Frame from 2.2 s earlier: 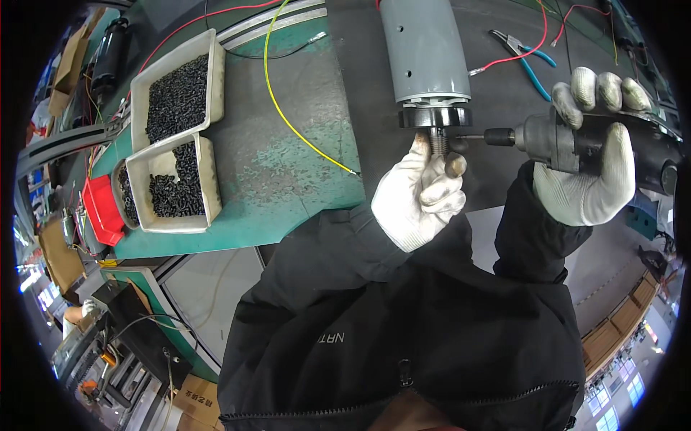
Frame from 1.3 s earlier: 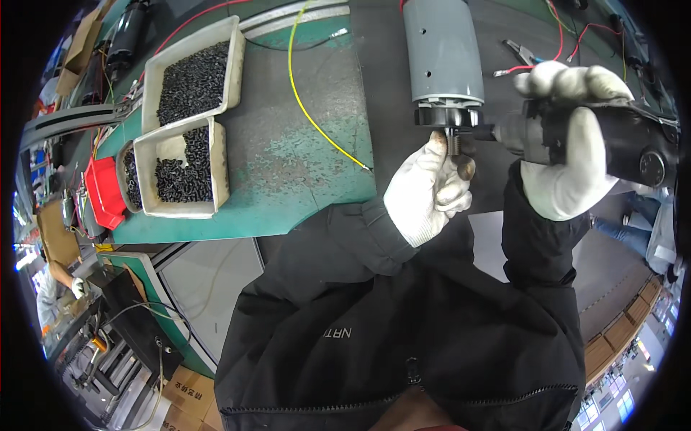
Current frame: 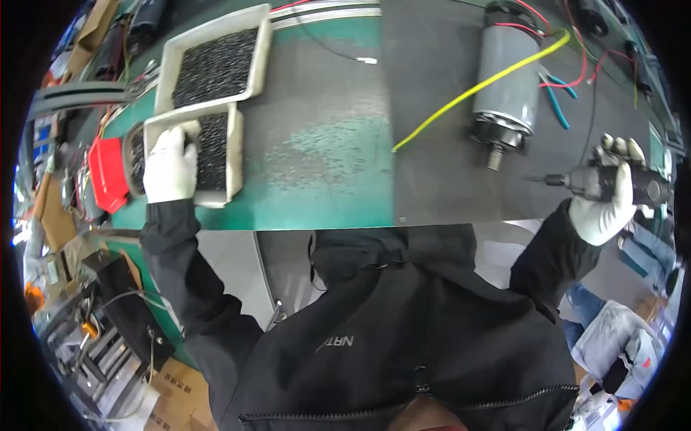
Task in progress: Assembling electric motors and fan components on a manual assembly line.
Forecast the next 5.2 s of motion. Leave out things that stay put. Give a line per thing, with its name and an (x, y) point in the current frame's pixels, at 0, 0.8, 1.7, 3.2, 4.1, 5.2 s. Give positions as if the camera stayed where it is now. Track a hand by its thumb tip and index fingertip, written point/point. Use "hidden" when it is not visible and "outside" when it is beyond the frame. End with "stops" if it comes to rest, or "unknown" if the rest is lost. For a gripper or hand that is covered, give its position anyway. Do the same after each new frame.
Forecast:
black and gray pneumatic screwdriver: (610, 184) (619, 240) (614, 205) (661, 192) (641, 127) (641, 127)
blue-handled snap ring pliers: (552, 89) (552, 89) (552, 89) (552, 89) (599, 88) (590, 90)
left hand: (190, 138)/(184, 131) (491, 193)/(513, 192) (504, 169)/(514, 199) (493, 156)/(519, 175) (140, 156)/(137, 153) (133, 142)/(133, 138)

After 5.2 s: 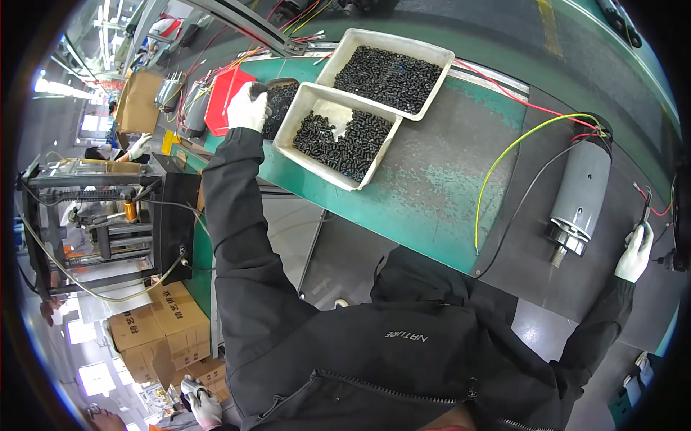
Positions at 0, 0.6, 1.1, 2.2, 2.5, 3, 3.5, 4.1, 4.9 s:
blue-handled snap ring pliers: (645, 218) (642, 219) (639, 212) (635, 212) (635, 211) (636, 211) (650, 225) (613, 279) (609, 256)
left hand: (264, 94)/(264, 90) (265, 94)/(264, 88) (271, 95)/(278, 87) (266, 91)/(263, 82) (259, 92)/(255, 85) (266, 97)/(267, 90) (251, 91)/(250, 80) (586, 230)/(591, 193) (587, 222)/(592, 188)
right hand: (640, 228)/(640, 222) (638, 226)/(639, 219) (635, 223)/(637, 217) (632, 222)/(635, 216) (633, 222)/(635, 215) (632, 222)/(635, 215) (642, 233)/(643, 223) (613, 288)/(638, 250) (612, 273)/(631, 231)

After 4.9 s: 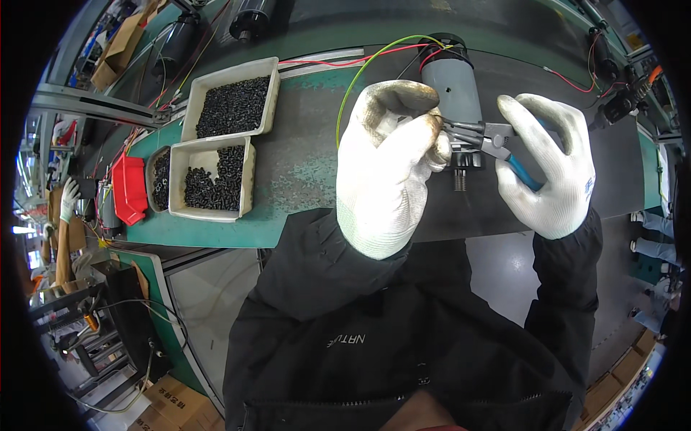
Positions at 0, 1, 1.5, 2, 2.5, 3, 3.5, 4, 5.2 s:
gray cylindrical electric motor with fan: (452, 95) (522, 184) (512, 176) (513, 177) (506, 206) (492, 217) (524, 168) (532, 22) (551, 37)
gray cylindrical electric motor with fan: (252, 16) (252, 16) (252, 16) (252, 16) (252, 16) (252, 16) (252, 16) (252, 16) (305, 11)
blue-handled snap ring pliers: (500, 144) (608, 181) (601, 197) (601, 197) (586, 125) (547, 134) stops
small black retaining ring: (442, 123) (549, 169) hidden hidden hidden hidden hidden hidden hidden
left hand: (428, 123)/(418, 89) (512, 246)/(564, 112) (513, 236)/(559, 150) (516, 252)/(566, 155) (513, 266)/(520, 185) (490, 276)/(514, 199) (543, 214)/(566, 126) (426, 229)/(436, 189) (203, 135)/(202, 127)
right hand: (521, 160)/(509, 104) (611, 191)/(598, 130) (628, 220)/(612, 156) (623, 210)/(607, 138) (569, 129)/(572, 92) (507, 199)/(536, 154) (459, 198)/(486, 149) (524, 14)/(536, 22) (431, 47)/(438, 68)

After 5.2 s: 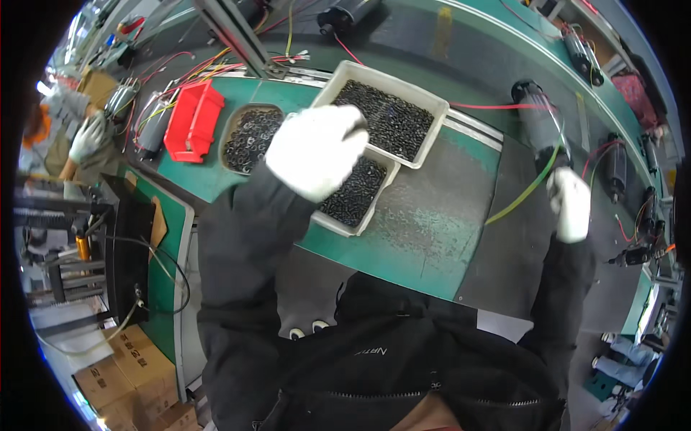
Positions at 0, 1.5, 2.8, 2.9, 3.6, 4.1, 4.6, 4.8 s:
gray cylindrical electric motor with fan: (540, 124) (550, 224) (532, 209) (531, 209) (528, 202) stops
black and gray pneumatic screwdriver: (637, 255) (597, 314) (598, 283) (595, 280) (592, 271) (596, 280) (595, 293) (597, 305)
left hand: (361, 139)/(359, 127) (521, 291)/(530, 287) (506, 248)/(521, 263) (505, 247)/(520, 261) (503, 247)/(514, 260) (490, 296)/(490, 287) (323, 152)/(317, 143) (488, 263)/(487, 238)
right hand: (556, 173)/(551, 188) (626, 324)/(641, 288) (617, 285)/(630, 257) (611, 283)/(626, 258) (589, 263)/(607, 249) (615, 275)/(618, 260) (613, 285)/(618, 268) (624, 309)/(633, 283)

